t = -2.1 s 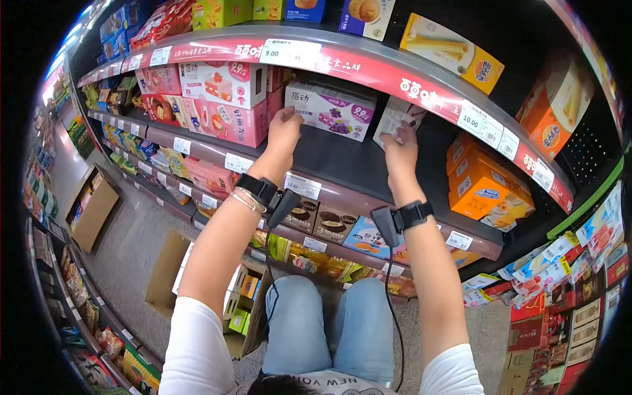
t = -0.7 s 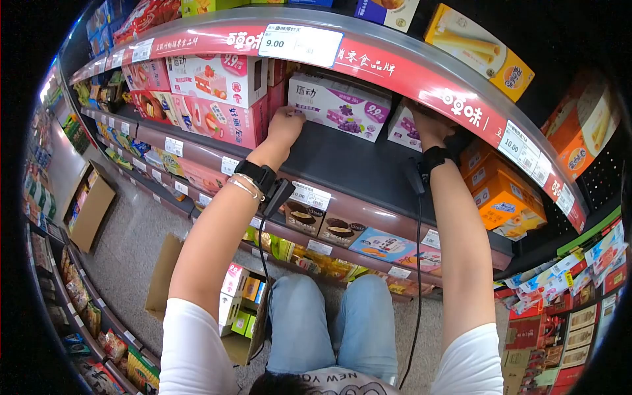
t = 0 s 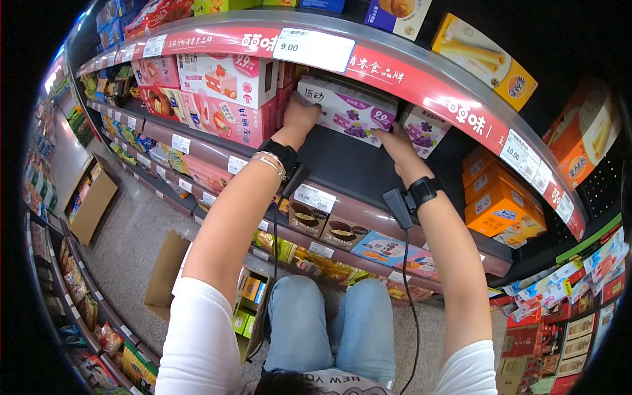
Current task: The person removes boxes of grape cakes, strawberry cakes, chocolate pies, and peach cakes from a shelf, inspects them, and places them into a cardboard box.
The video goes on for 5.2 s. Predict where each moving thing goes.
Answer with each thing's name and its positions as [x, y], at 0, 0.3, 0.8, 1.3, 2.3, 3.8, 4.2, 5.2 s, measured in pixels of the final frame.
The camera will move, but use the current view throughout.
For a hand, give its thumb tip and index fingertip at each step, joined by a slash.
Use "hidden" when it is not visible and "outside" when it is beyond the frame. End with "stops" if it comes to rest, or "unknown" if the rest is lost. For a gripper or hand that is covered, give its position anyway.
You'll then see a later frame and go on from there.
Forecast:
white and purple grape cake box: [346, 111] [347, 111] [350, 126] [368, 187] [338, 303] [272, 303] [198, 310] [187, 323]
left hand: [319, 106]/[302, 95] [319, 105]/[305, 91] [319, 111]/[307, 108] [313, 171]/[303, 165] [292, 338]/[277, 285] [217, 309]/[222, 290] [162, 318]/[168, 310] [162, 300]/[156, 307]
right hand: [373, 129]/[379, 121] [373, 129]/[379, 123] [379, 140]/[396, 131] [418, 187]/[432, 187] [378, 331]/[393, 288] [339, 314]/[336, 302] [247, 337]/[251, 309] [246, 340]/[242, 328]

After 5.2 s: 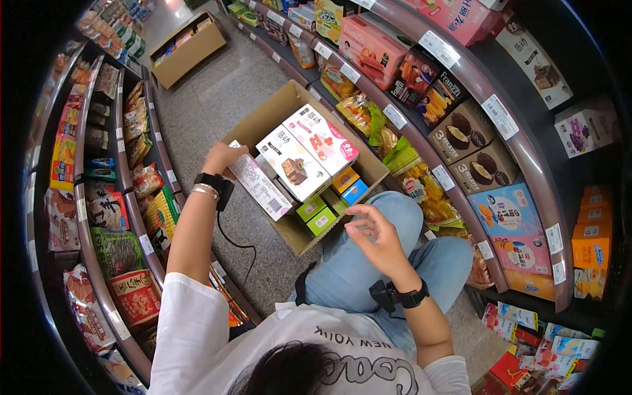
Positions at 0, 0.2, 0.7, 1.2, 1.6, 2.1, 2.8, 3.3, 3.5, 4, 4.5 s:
white and purple grape cake box: [259, 184] [269, 180] [277, 192] [281, 195] [287, 196] stops
white and pink strawberry cake box: outside outside outside outside outside outside outside outside outside outside [462, 99]
left hand: [245, 147]/[231, 153] [255, 146]/[245, 153] [258, 164]/[257, 171] [262, 164]/[257, 164] [327, 120]/[333, 112] [472, 184]/[477, 176] outside outside outside outside [380, 11]/[400, 19]
right hand: [349, 229]/[350, 213] [355, 230]/[355, 215] [364, 231]/[364, 219] [366, 238]/[366, 225] [387, 234]/[387, 223] [448, 240]/[448, 228] [517, 51]/[526, 35] outside/[512, 2] outside outside/[525, 2] [529, 143]/[525, 128]

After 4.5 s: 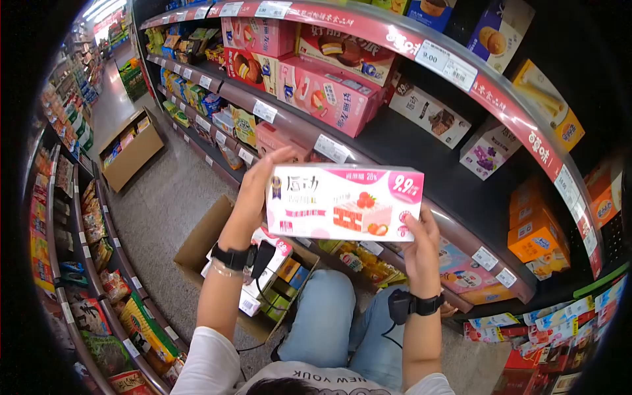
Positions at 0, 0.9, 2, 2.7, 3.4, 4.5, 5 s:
white and pink strawberry cake box: [345, 203] [362, 279] [331, 274] [252, 288] [276, 285] [259, 284] [282, 280]
left hand: [267, 156]/[287, 148] [310, 267]/[309, 239] [265, 261]/[279, 248] [227, 301]/[216, 293] [263, 301]/[254, 288] [233, 285]/[240, 286] [252, 274]/[260, 277]
right hand: [408, 216]/[408, 200] [402, 319]/[430, 256] [394, 271]/[388, 250] [281, 273]/[283, 251] [296, 266]/[295, 253] [286, 287]/[281, 261] [306, 275]/[283, 265]

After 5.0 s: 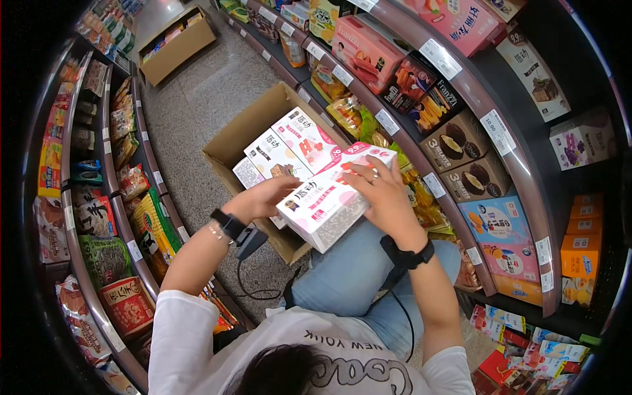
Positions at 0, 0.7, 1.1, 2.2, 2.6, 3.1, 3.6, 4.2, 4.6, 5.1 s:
white and pink strawberry cake box: [336, 195] [358, 179] [358, 181] [352, 187] [355, 186] [349, 191] [312, 216] [326, 201] stops
left hand: [298, 179]/[307, 186] [338, 189]/[343, 184] [318, 199]/[318, 198] [291, 220]/[274, 167] [287, 226]/[279, 178] [291, 199]/[283, 162] [315, 226]/[313, 183] [327, 222]/[333, 181] [332, 211]/[332, 183] [317, 228]/[304, 215]
right hand: [370, 197]/[348, 177] [388, 189]/[371, 163] [388, 192]/[371, 165] [382, 195]/[365, 170] [384, 192]/[369, 166] [380, 197]/[363, 173] [329, 212]/[316, 199] [385, 187]/[390, 169] [393, 194]/[399, 178] [393, 197]/[399, 181]

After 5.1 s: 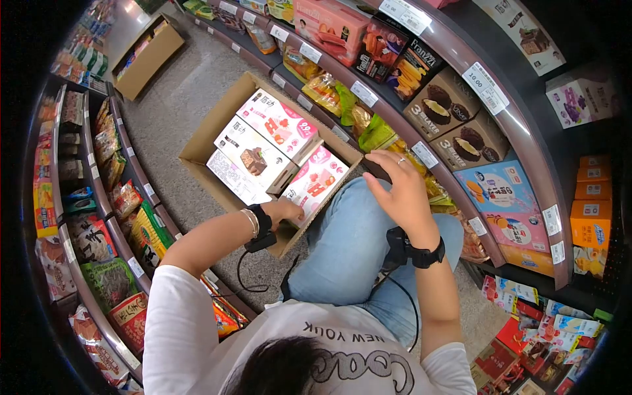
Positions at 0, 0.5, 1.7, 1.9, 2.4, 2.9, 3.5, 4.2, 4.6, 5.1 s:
white and pink strawberry cake box: [314, 185] [319, 180] [314, 187] [310, 194] [301, 208] [299, 205] [295, 234] stops
left hand: [305, 216]/[291, 204] [331, 187]/[338, 171] [338, 176]/[347, 163] [329, 181]/[335, 175] [318, 182]/[320, 179] [320, 175]/[327, 167] [380, 140]/[389, 129] [507, 19]/[497, 1] outside outside
right hand: [371, 176]/[375, 157] [377, 177]/[381, 160] [392, 181]/[396, 164] [390, 179]/[394, 163] [391, 182]/[392, 167] [388, 186]/[390, 170] [418, 190]/[421, 175] [516, 113]/[516, 91] outside outside

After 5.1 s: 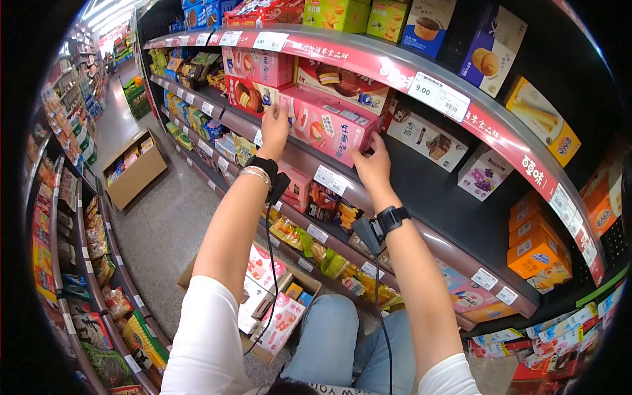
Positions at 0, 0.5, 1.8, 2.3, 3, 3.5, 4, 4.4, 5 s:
pink strawberry pie box: [328, 125] [336, 129] [318, 310] [315, 303] [328, 303] [325, 302] [281, 295] [275, 302] [278, 311]
left hand: [285, 105]/[275, 105] [295, 114]/[290, 113] [274, 309]/[261, 279] [263, 306]/[258, 283] [296, 337]/[280, 300] [296, 331]/[277, 297] [247, 301]/[243, 286] [251, 308]/[250, 303] [264, 321]/[262, 315]
right hand: [349, 147]/[373, 133] [365, 146]/[391, 132] [365, 318]/[374, 285] [366, 315]/[374, 278] [372, 293]/[380, 268] [369, 290]/[384, 266] [313, 286]/[323, 260] [290, 288]/[296, 263] [283, 297]/[287, 272]

